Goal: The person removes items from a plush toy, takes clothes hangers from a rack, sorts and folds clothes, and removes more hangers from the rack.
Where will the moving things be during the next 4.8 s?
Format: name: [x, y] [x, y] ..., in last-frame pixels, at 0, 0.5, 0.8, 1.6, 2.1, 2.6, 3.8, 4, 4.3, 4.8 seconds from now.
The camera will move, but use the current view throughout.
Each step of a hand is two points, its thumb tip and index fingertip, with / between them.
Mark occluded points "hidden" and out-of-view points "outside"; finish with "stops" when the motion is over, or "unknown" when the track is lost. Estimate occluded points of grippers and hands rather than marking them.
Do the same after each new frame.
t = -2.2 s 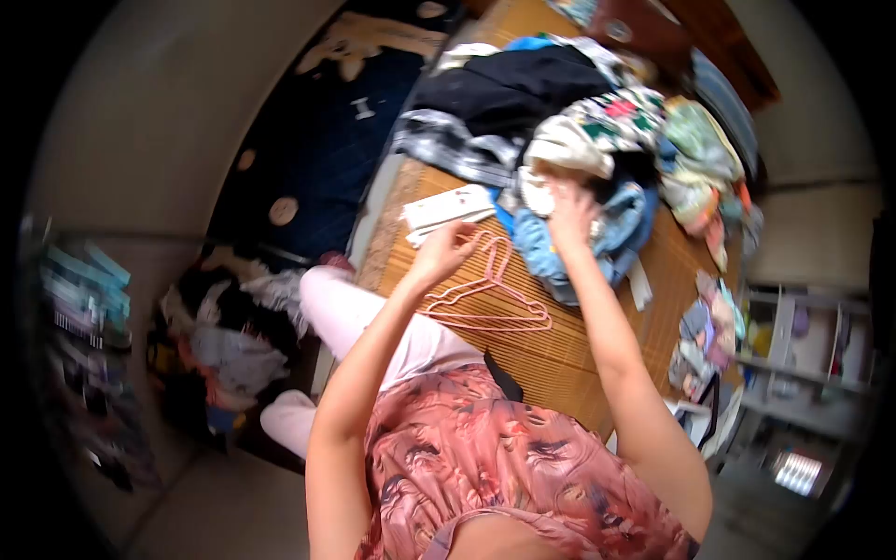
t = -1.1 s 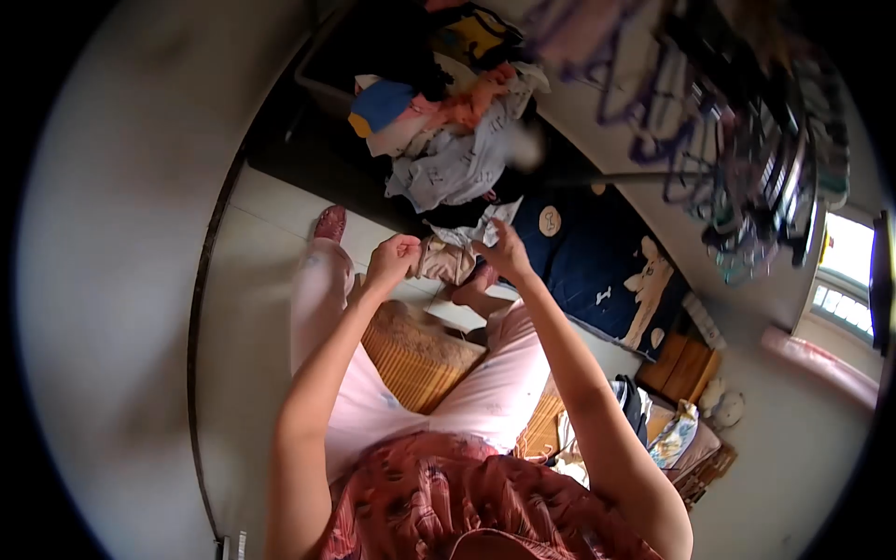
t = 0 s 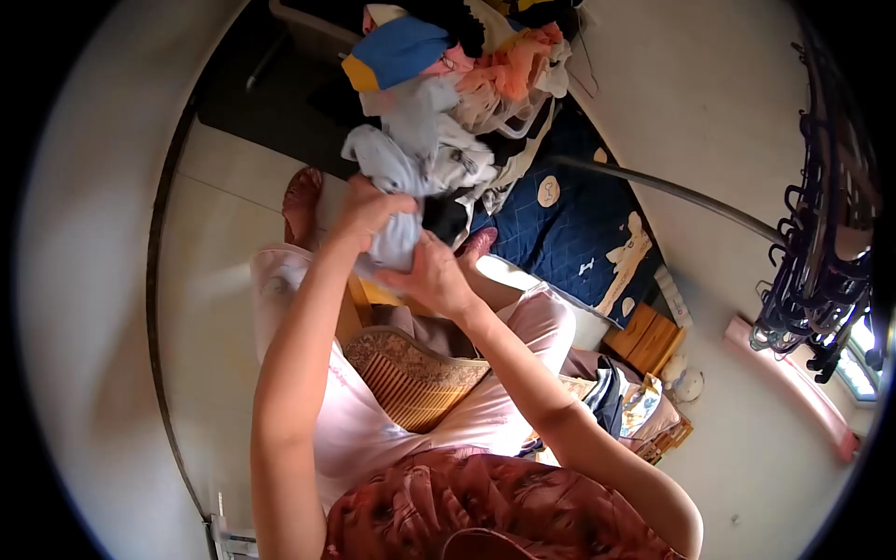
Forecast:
light blue and white printed clothes: [399, 175] [259, 166] [254, 203] [332, 157] [449, 243] [711, 329] [637, 422] stops
black and red clothes bundle: [483, 189] [483, 189] [440, 173] [495, 240] [560, 387] [649, 459] [595, 439] stops
left hand: [419, 194]/[401, 170] [282, 160]/[258, 154] [270, 178]/[250, 175] [367, 187]/[346, 170] [532, 406]/[508, 355] [675, 475]/[692, 457] [576, 442]/[580, 438] [553, 402]/[557, 396] [444, 321]/[453, 311] [397, 210]/[401, 193]
right hand: [381, 275]/[402, 229] [471, 178]/[477, 177] [460, 156]/[461, 155] [522, 269]/[512, 266] [551, 429]/[558, 394] [629, 492]/[647, 468] [591, 426]/[595, 420] [569, 392]/[568, 386] [490, 351]/[487, 339] [452, 242]/[452, 230]

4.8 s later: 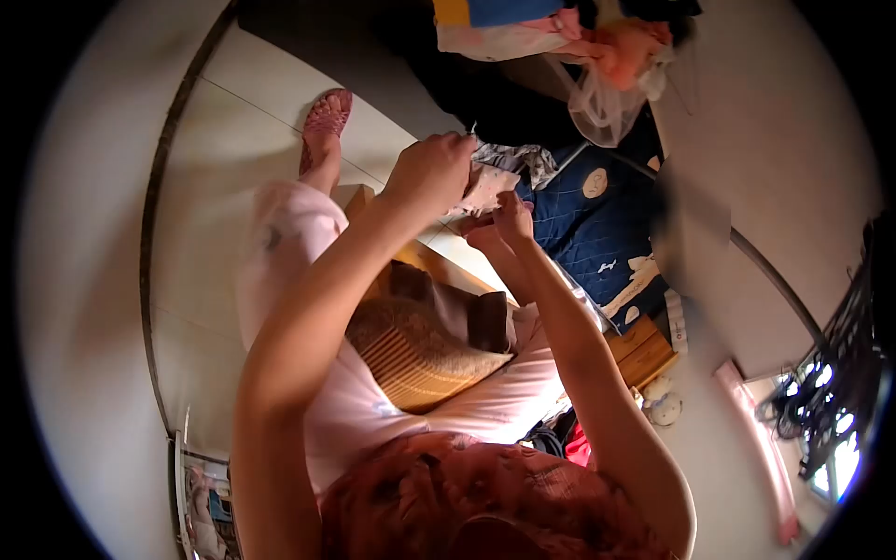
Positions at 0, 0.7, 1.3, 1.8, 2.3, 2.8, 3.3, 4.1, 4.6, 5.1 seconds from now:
pink, gray and black clothes bundle: [493, 179] [484, 153] [483, 202] [566, 341] [590, 437] [615, 448] [589, 488] [566, 509] stops
left hand: [459, 163]/[467, 145] [465, 217]/[467, 193] [441, 175]/[449, 147] [507, 306]/[502, 234] [543, 380]/[598, 360] [617, 456]/[627, 451] [570, 506]/[579, 506] [558, 451]/[567, 446] [589, 371]/[602, 366] [576, 340]/[586, 327]
right hand: [495, 209]/[498, 196] [512, 156]/[511, 151] [492, 191]/[499, 193] [594, 387]/[624, 371] [613, 487]/[644, 468] [590, 469]/[610, 448] [572, 488]/[576, 492] [568, 449]/[580, 446] [609, 402]/[619, 392] [624, 394]/[626, 384]

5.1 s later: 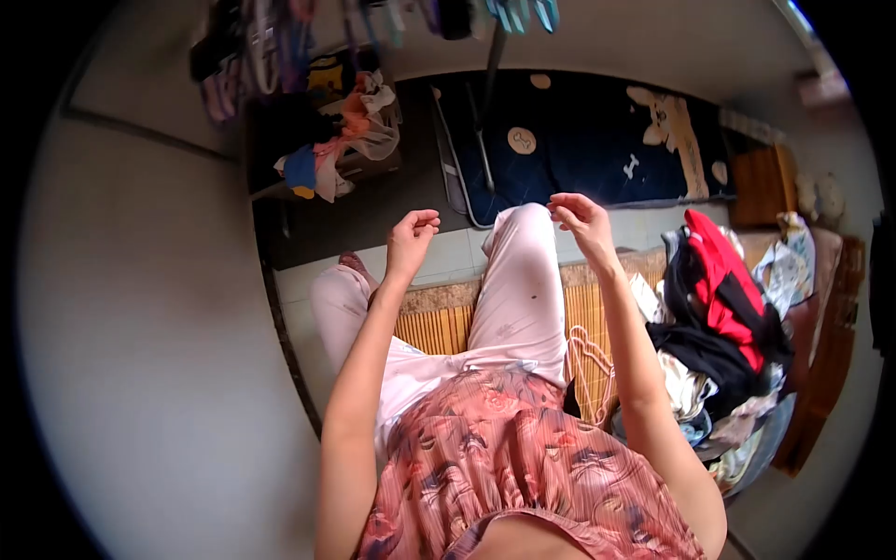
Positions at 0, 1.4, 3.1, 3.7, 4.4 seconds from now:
navy cartoon mat: [588, 143] [509, 183] [485, 187] [576, 136] [576, 136]
metal clothes rack with hangers: [364, 28] [442, 28] [454, 42] outside outside
left hand: [429, 226]/[433, 214] [460, 167]/[452, 167] [440, 109]/[447, 95] [451, 213]/[442, 209] [499, 189]/[487, 173]
right hand: [559, 207]/[554, 200] [493, 177]/[498, 170] [487, 179]/[493, 171] [527, 223]/[527, 218] [513, 208]/[510, 204]

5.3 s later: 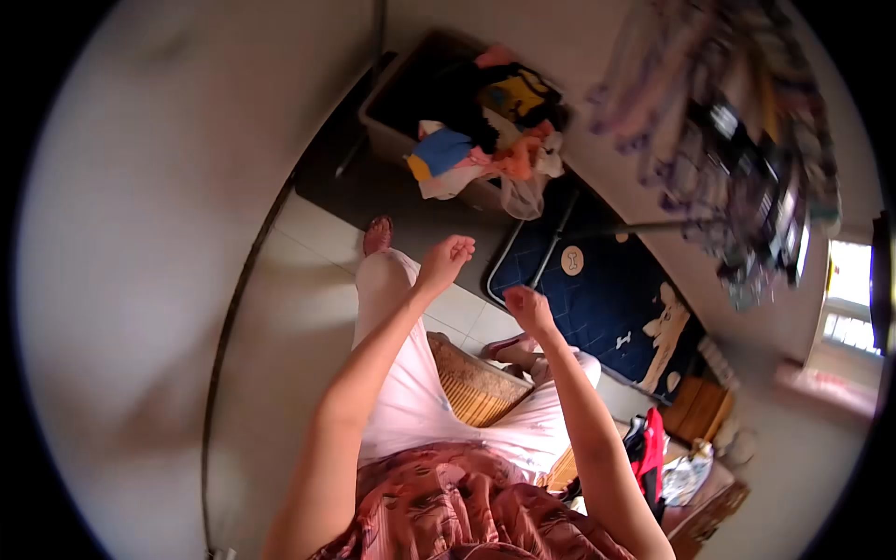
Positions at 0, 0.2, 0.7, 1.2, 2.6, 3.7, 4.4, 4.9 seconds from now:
gray plastic storage bin: [455, 133] [455, 133] [450, 137] [434, 172] [438, 161] stops
thin wire hanger: [558, 131] [558, 131] [558, 131] [558, 131] [559, 200] [615, 269] [670, 414] hidden
bunch of pink hangers: hidden hidden hidden hidden hidden hidden [596, 529] [532, 487]
left hand: [466, 248]/[471, 243] [442, 222]/[442, 217] [432, 188]/[436, 181] [391, 180]/[389, 166] [457, 234]/[463, 199] [450, 267]/[449, 236] [627, 452]/[626, 448] [595, 465]/[595, 458]
right hand: [510, 298]/[508, 293] [486, 226]/[484, 223] [473, 165]/[468, 167] [462, 245]/[454, 248] [560, 258]/[556, 260] [643, 359]/[632, 344] [614, 501]/[616, 487] [529, 518]/[529, 523]

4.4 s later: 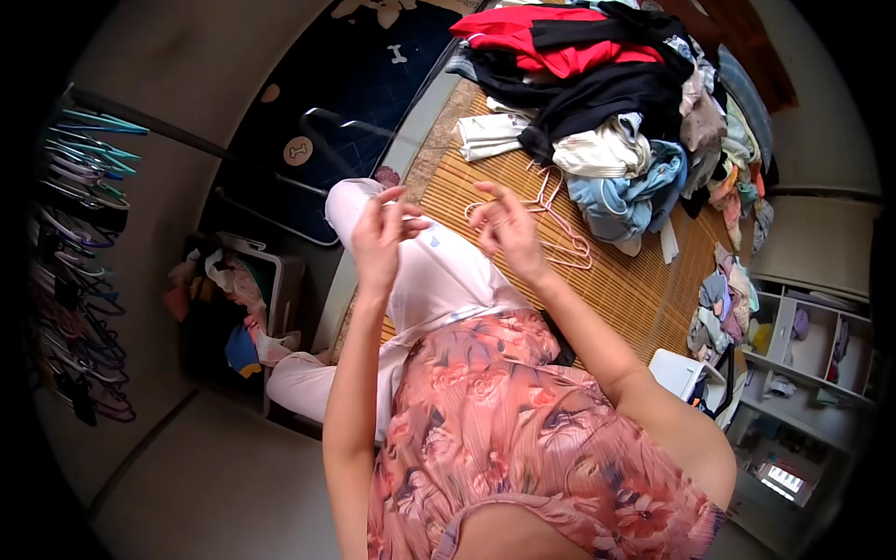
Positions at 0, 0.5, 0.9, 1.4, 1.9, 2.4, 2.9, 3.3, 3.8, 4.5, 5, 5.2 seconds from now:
bunch of pink hangers: [546, 227] [524, 228] hidden hidden hidden hidden hidden hidden hidden hidden hidden hidden
green basket of clothes: [224, 311] [224, 311] [224, 311] [224, 311] [225, 316] [225, 313] [234, 298] [236, 301] [221, 337] [277, 486] [384, 456] [393, 452]
left hand: [399, 203]/[403, 192] [434, 227]/[434, 215] [318, 254]/[314, 244] [271, 376]/[258, 380] [252, 365]/[243, 374] [250, 358]/[254, 366] [240, 359]/[248, 363] [231, 367]/[235, 369] [231, 385]/[233, 383] [341, 510]/[332, 505] [431, 465]/[433, 471] [448, 456]/[444, 461]
right hand: [492, 205]/[478, 188] [566, 240]/[576, 236] [354, 247]/[337, 238] [263, 331]/[239, 324] [261, 340]/[225, 324] [241, 325]/[225, 318] [228, 255]/[222, 240] [219, 255]/[220, 249] [194, 321]/[195, 317] [232, 505]/[231, 510] [332, 439]/[335, 441] [346, 447]/[344, 452]

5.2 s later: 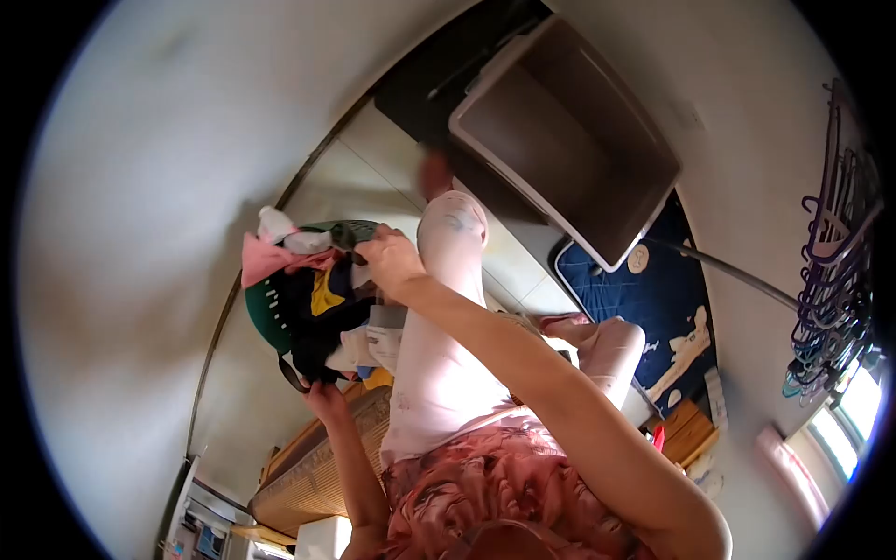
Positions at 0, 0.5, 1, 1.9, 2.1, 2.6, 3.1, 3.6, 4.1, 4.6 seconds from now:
gray plastic storage bin: [564, 144] [564, 144] [564, 144] [604, 166] [605, 166] [602, 132] [609, 123] [654, 170] stops
green basket of clothes: [322, 297] [332, 273] stops
left hand: [316, 377]/[306, 369] [332, 335]/[318, 322] [506, 171]/[493, 159] [527, 157]/[498, 135] [539, 157]/[514, 133] [553, 150]/[536, 128] [557, 151]/[542, 130] [556, 228]/[552, 203] [645, 425]/[660, 400] unknown
right hand: [377, 270]/[363, 257] [519, 240]/[516, 218] [579, 238]/[565, 237] [604, 255]/[602, 256] [604, 237]/[600, 236] [605, 205]/[605, 207] [618, 191]/[614, 189] [656, 322]/[649, 307] [671, 433]/[672, 423] [759, 496]/[768, 488]

